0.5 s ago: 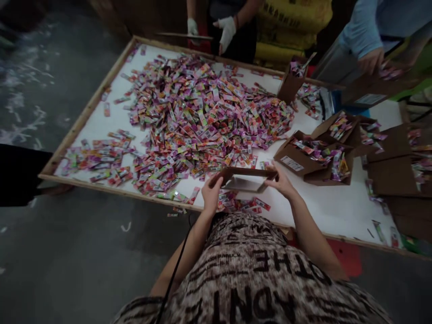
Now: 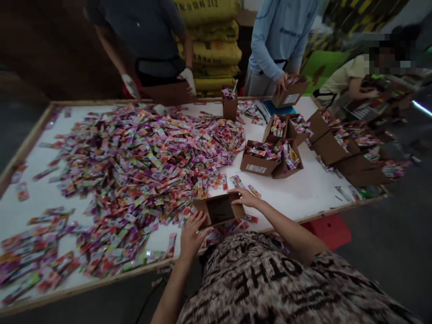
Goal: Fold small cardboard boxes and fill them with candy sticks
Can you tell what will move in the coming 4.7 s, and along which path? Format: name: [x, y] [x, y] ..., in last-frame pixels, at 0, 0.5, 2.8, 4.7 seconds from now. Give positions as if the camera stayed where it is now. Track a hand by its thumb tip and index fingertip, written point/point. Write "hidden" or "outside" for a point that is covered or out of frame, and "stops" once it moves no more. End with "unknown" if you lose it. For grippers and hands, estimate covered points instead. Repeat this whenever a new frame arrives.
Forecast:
small cardboard box with white label: [220, 210] [216, 209] [179, 195] [169, 213]
bunch of wrapped candy sticks: hidden hidden [192, 160] [183, 206]
left hand: [210, 225]/[207, 216] [210, 211]/[207, 204] [186, 207]/[186, 205] [177, 213]/[178, 207]
right hand: [229, 203]/[226, 195] [228, 212]/[221, 205] [201, 159]/[203, 155] [202, 194]/[202, 181]

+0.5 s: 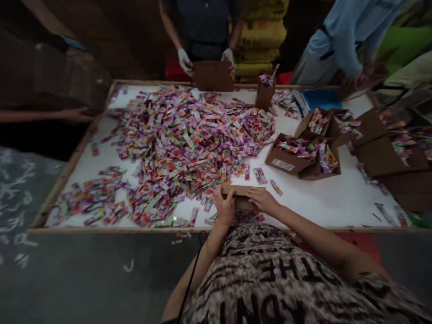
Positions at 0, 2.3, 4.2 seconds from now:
small cardboard box with white label: [242, 197] [208, 177] [199, 190]
bunch of wrapped candy sticks: hidden [223, 146] [208, 188]
left hand: [233, 198]/[231, 191] [211, 189]/[210, 187] [203, 193]/[204, 187]
right hand: [250, 203]/[244, 195] [233, 147]/[235, 143] [225, 181]/[227, 168]

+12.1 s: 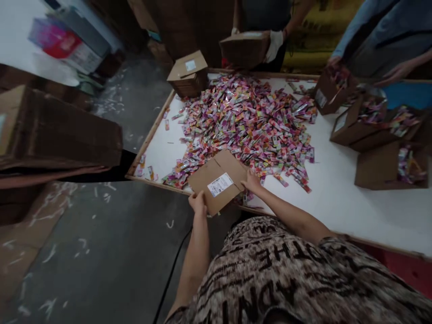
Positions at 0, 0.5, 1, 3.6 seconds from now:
small cardboard box with white label: hidden [258, 192] [290, 195] [268, 173]
left hand: [206, 188]/[201, 187] [237, 188]/[236, 183] [276, 185]/[273, 179] [267, 177]/[260, 179]

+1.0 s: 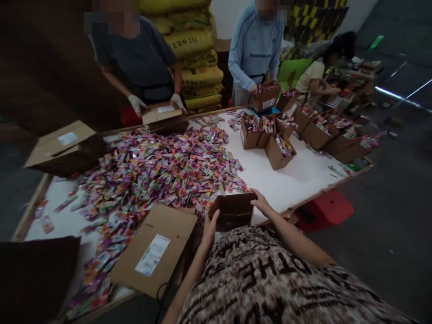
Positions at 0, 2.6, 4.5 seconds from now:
small cardboard box with white label: [234, 211] [213, 202] [220, 204]

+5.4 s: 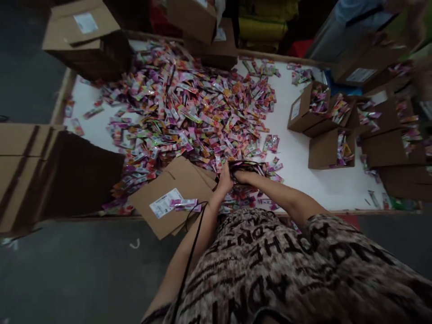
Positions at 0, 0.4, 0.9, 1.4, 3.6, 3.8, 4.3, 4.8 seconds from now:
small cardboard box with white label: [246, 178] [248, 177] [246, 176] [240, 177] [330, 207] stops
small cardboard box with white label: [170, 197] [170, 197] [170, 197] [170, 197] [170, 197] [172, 194] [166, 198] [247, 191]
bunch of wrapped candy sticks: [246, 169] [248, 171] [243, 172] [241, 173] [339, 204] stops
left hand: [232, 179]/[228, 160] [233, 174]/[226, 158] [229, 178]/[229, 159] [227, 174]/[229, 163] [212, 180]/[211, 176] [158, 215]/[149, 218] [153, 222]/[143, 221] [232, 185]/[227, 180]

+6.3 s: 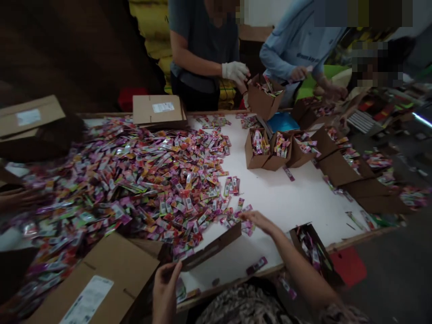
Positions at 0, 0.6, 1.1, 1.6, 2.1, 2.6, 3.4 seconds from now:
small cardboard box with white label: [211, 248] [216, 267] [229, 268] [220, 285] [221, 275] [191, 286] [190, 283]
left hand: [178, 265]/[172, 267] [192, 262]/[182, 261] [215, 286]/[212, 265] [210, 279]/[197, 270] [234, 281]/[233, 261] [176, 301]/[182, 284] [180, 306]/[180, 304]
right hand: [240, 210]/[238, 212] [242, 240]/[245, 236] [238, 265]/[242, 245] [231, 275]/[232, 272] [235, 269]/[233, 272] [228, 201]/[233, 195] [212, 167]/[211, 164]

